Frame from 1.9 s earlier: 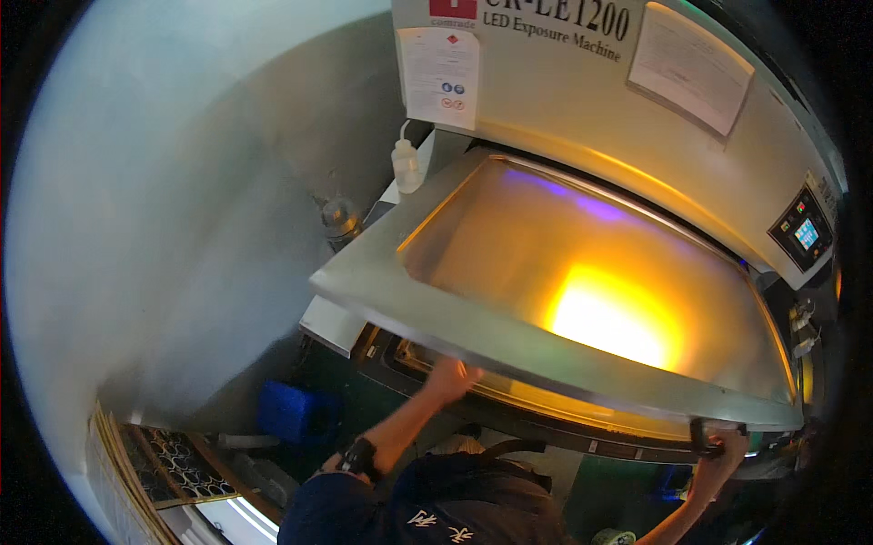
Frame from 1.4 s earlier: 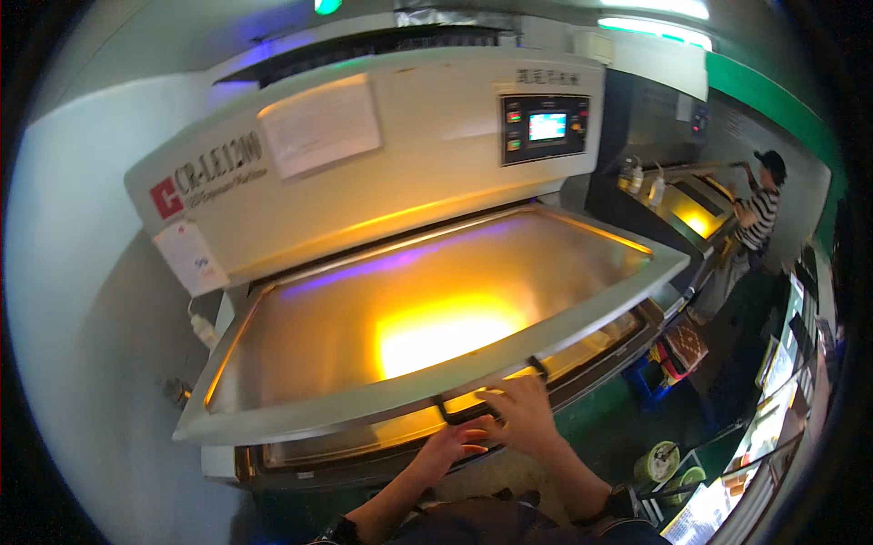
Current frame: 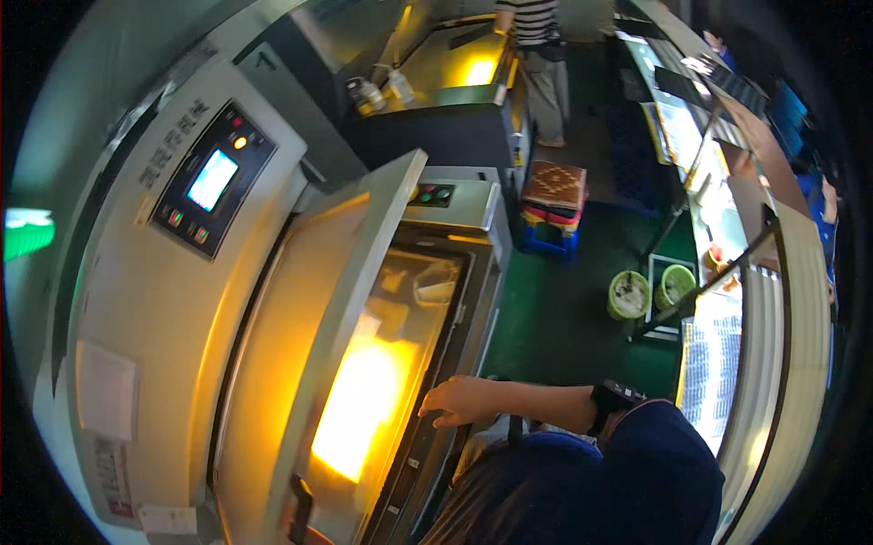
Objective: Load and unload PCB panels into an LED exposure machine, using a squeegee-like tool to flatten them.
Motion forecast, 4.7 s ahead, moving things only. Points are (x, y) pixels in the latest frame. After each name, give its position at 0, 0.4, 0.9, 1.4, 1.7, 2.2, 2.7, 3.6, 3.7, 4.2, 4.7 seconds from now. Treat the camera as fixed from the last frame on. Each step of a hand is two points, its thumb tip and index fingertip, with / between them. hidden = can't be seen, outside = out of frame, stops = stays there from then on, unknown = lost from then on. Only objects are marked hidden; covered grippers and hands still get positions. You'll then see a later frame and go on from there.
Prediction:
metal-framed transparent exposure lid: (300, 361) (267, 315) (209, 332) (209, 332) (209, 332) (209, 332) (209, 332) (290, 465) (312, 454) (332, 425) (353, 431)
beige drilled PCB panel: hidden hidden hidden hidden outside (356, 486) (315, 483) (296, 477) stops
left hand: (274, 481)/(280, 478) (253, 490)/(249, 481) (383, 469)/(384, 448) outside outside (347, 533)/(347, 523) (347, 521)/(322, 512) (389, 533)/(378, 521) outside/(412, 533) (352, 490)/(331, 488) (352, 498)/(328, 495)
right hand: (438, 428)/(425, 416) (468, 459)/(460, 444) outside outside outside outside (379, 541)/(354, 528) (384, 502)/(363, 489) (438, 492)/(435, 480) (473, 489)/(472, 476) (442, 451)/(435, 448)

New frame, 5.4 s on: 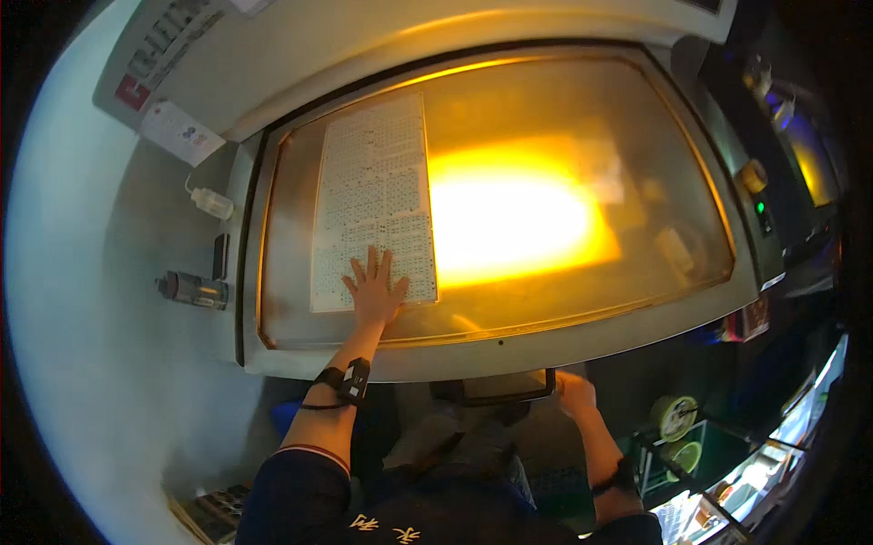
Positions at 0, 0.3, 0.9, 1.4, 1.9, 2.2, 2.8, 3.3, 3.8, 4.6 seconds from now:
yellow squeegee with blue edge: (494, 341) (510, 427) (406, 313) (374, 114) (366, 176) (400, 350) (412, 143) (424, 115) (458, 342) (500, 323)
left hand: (413, 279)/(393, 251) (423, 278)/(404, 251) (354, 329)/(359, 295) (335, 134)/(342, 117) (339, 192)/(344, 168) (337, 359)/(361, 331) (377, 169)/(379, 142) (379, 137)/(387, 115) (377, 378)/(406, 337) (432, 363)/(448, 320)
right hand: (565, 386)/(560, 373) (583, 440)/(567, 425) (466, 310)/(445, 285) (422, 112)/(408, 95) (422, 172)/(410, 151) (468, 364)/(449, 334) (477, 136)/(451, 123) (474, 117)/(452, 101) (521, 348)/(503, 324) (748, 235)/(759, 227)

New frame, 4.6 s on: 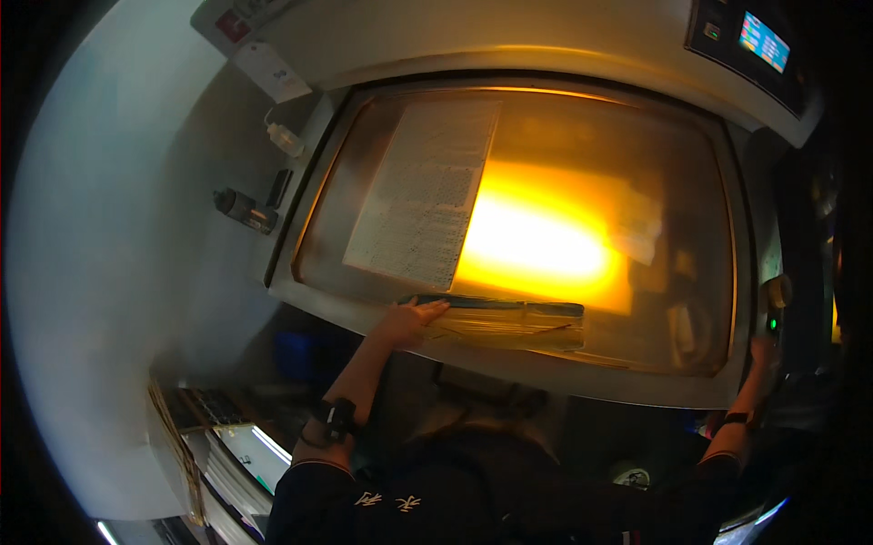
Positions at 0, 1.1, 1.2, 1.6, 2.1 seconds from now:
yellow squeegee with blue edge: (494, 323) (487, 107) (489, 107) (441, 231) (481, 289)
left hand: (425, 333)/(452, 304) (444, 115)/(461, 98) (445, 114)/(459, 96) (405, 225)/(421, 213) (419, 323)/(428, 282)
right hand: (753, 340)/(767, 337) (537, 117)/(523, 102) (538, 116)/(526, 101) (512, 245)/(498, 222) (535, 308)/(520, 276)

